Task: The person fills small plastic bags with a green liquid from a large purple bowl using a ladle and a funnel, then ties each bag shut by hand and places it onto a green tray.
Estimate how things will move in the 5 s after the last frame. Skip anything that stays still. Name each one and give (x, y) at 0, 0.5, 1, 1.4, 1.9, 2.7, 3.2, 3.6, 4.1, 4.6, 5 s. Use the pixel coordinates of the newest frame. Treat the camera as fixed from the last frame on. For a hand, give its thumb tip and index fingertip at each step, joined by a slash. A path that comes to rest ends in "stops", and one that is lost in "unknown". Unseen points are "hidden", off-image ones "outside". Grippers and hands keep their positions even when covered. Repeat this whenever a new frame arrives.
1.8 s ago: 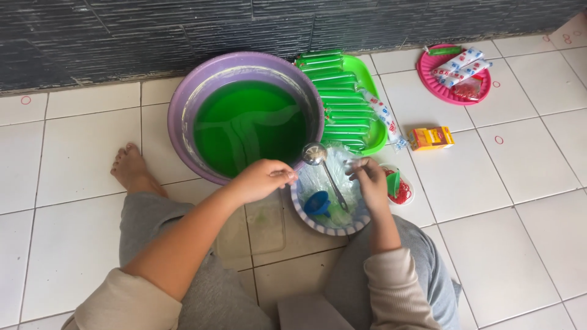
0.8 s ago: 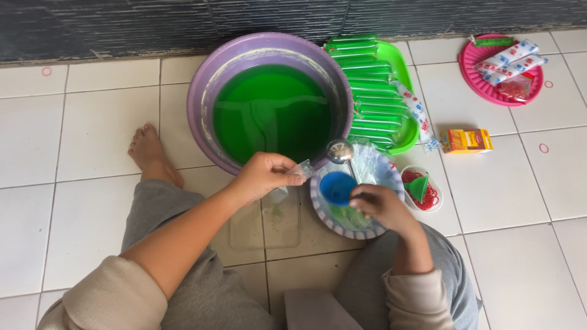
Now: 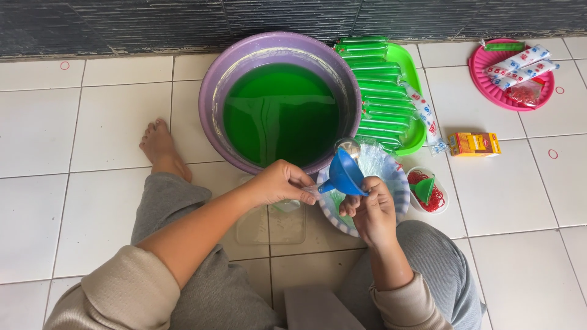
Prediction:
blue funnel: (343, 175) (317, 187) (290, 198) (251, 211) (250, 199) (265, 187) (278, 166) (275, 146) (278, 167) (284, 170) (275, 157)
metal ladle: (350, 152) (350, 152) (354, 164) (361, 163) (323, 151) (324, 150) (300, 164) (326, 136) (323, 152) (326, 149) (315, 156)
narrow clear plastic bag: (298, 197) (292, 185) hidden hidden hidden hidden (272, 194) (283, 179) (282, 200) (275, 194) (281, 184)
left hand: (317, 204)/(318, 187) (307, 199)/(310, 183) (283, 204)/(289, 196) (249, 223)/(252, 216) (250, 214)/(251, 203) (264, 202)/(261, 192) (280, 183)/(278, 172) (281, 171)/(279, 158) (277, 184)/(276, 175) (283, 191)/(283, 183) (285, 179)/(284, 169)
right hand: (375, 193)/(363, 190) (322, 213)/(321, 208) (373, 192)/(351, 184) (379, 192)/(374, 193) (338, 166)/(331, 173) (347, 151)/(337, 158) (334, 192)/(324, 194) (371, 189)/(356, 185) (333, 159)/(331, 161) (372, 170)/(358, 178) (362, 210)/(349, 206)

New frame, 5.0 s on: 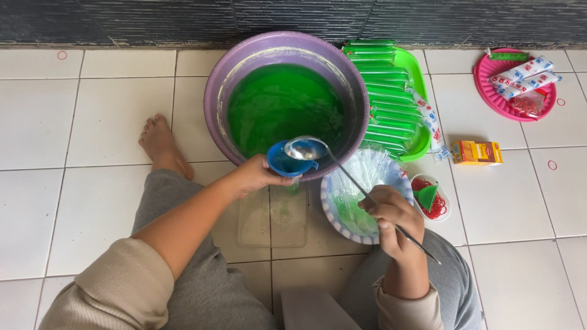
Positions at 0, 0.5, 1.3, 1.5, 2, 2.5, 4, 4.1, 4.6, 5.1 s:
blue funnel: (288, 160) (288, 160) (292, 168) (294, 167) (290, 161) (292, 167) (344, 201) (363, 216) stops
metal ladle: (335, 163) (339, 147) (338, 160) (328, 170) (338, 151) (342, 146) (347, 162) stops
narrow clear plastic bag: (292, 187) (286, 190) (283, 193) (286, 193) (285, 192) (277, 193) (290, 200) (291, 202) (307, 200) (314, 202)
left hand: (297, 182)/(296, 172) (291, 182)/(289, 170) (293, 187)/(290, 177) (294, 185)/(291, 174) (290, 182)/(289, 170) (289, 186)/(287, 173) (301, 197)/(302, 189) (304, 200)/(305, 192) (315, 196)/(314, 181) (330, 198)/(334, 197)
right hand: (383, 220)/(367, 215) (350, 167)/(345, 168) (382, 197)/(371, 191) (367, 207)/(356, 205) (352, 172)/(345, 173) (385, 178)/(373, 179) (360, 213)/(355, 192) (345, 204)/(341, 182) (312, 193)/(312, 187) (323, 188)/(321, 184)

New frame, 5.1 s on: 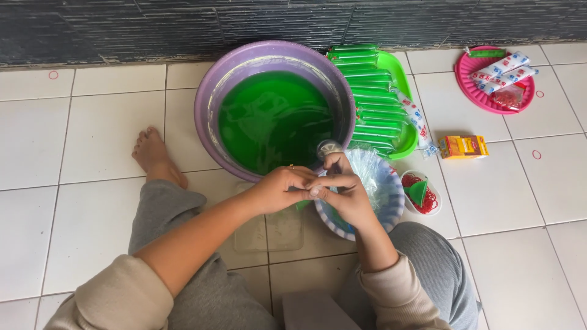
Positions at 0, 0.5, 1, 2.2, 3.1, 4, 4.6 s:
narrow clear plastic bag: (304, 202) (325, 213) (282, 194) (331, 186) (319, 185) (336, 195) (377, 272)
left hand: (320, 197)/(324, 195) (334, 188)/(339, 197) (288, 164)/(287, 168) (334, 177)/(332, 176) (321, 188)/(325, 194) (342, 189)/(344, 191) (367, 207)/(368, 221)
right hand: (312, 187)/(309, 183) (334, 236)/(323, 226) (280, 200)/(291, 173) (337, 190)/(330, 183) (412, 176)/(419, 175) (356, 228)/(341, 219) (327, 216)/(337, 205)

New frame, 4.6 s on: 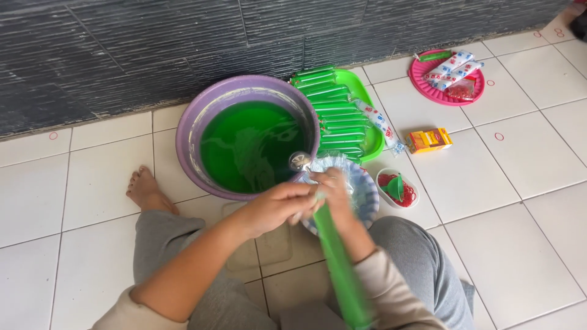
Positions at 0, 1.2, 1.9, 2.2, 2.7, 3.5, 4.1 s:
narrow clear plastic bag: (338, 257) (325, 203) (274, 242) (300, 237) (261, 222) (275, 235) (277, 227)
red rubber band: hidden hidden (294, 218) (282, 219) (263, 221) (278, 223) (275, 226)
left hand: (315, 199)/(318, 211) (288, 215)/(287, 227) (281, 214)/(276, 224) (293, 238)/(286, 244) (257, 216)/(261, 226) (274, 219)/(277, 216) (268, 220)/(271, 219)
right hand: (293, 216)/(298, 205) (284, 232)/(285, 234) (306, 205)/(290, 210) (302, 210)/(295, 229) (287, 214)/(285, 230) (288, 227)/(280, 220) (280, 230)/(278, 225)

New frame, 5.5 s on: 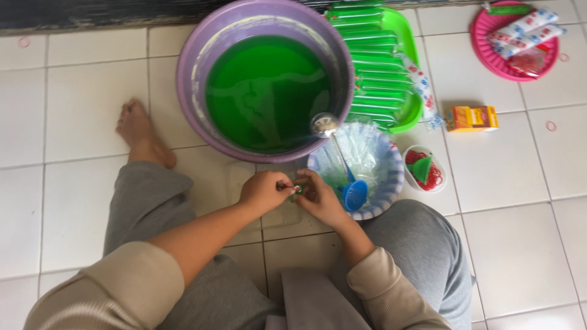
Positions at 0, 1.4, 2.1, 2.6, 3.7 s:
narrow clear plastic bag: (298, 190) (370, 38) stops
narrow clear plastic bag: hidden hidden hidden (393, 143) (291, 148)
left hand: (292, 192)/(291, 189) (289, 180)/(294, 187) (298, 187)/(299, 183) (308, 186)/(305, 183) (290, 152)/(296, 149)
right hand: (296, 199)/(299, 173) (372, 61)/(375, 41) (375, 148)/(383, 152) (400, 130)/(404, 133) (360, 193)/(346, 169)

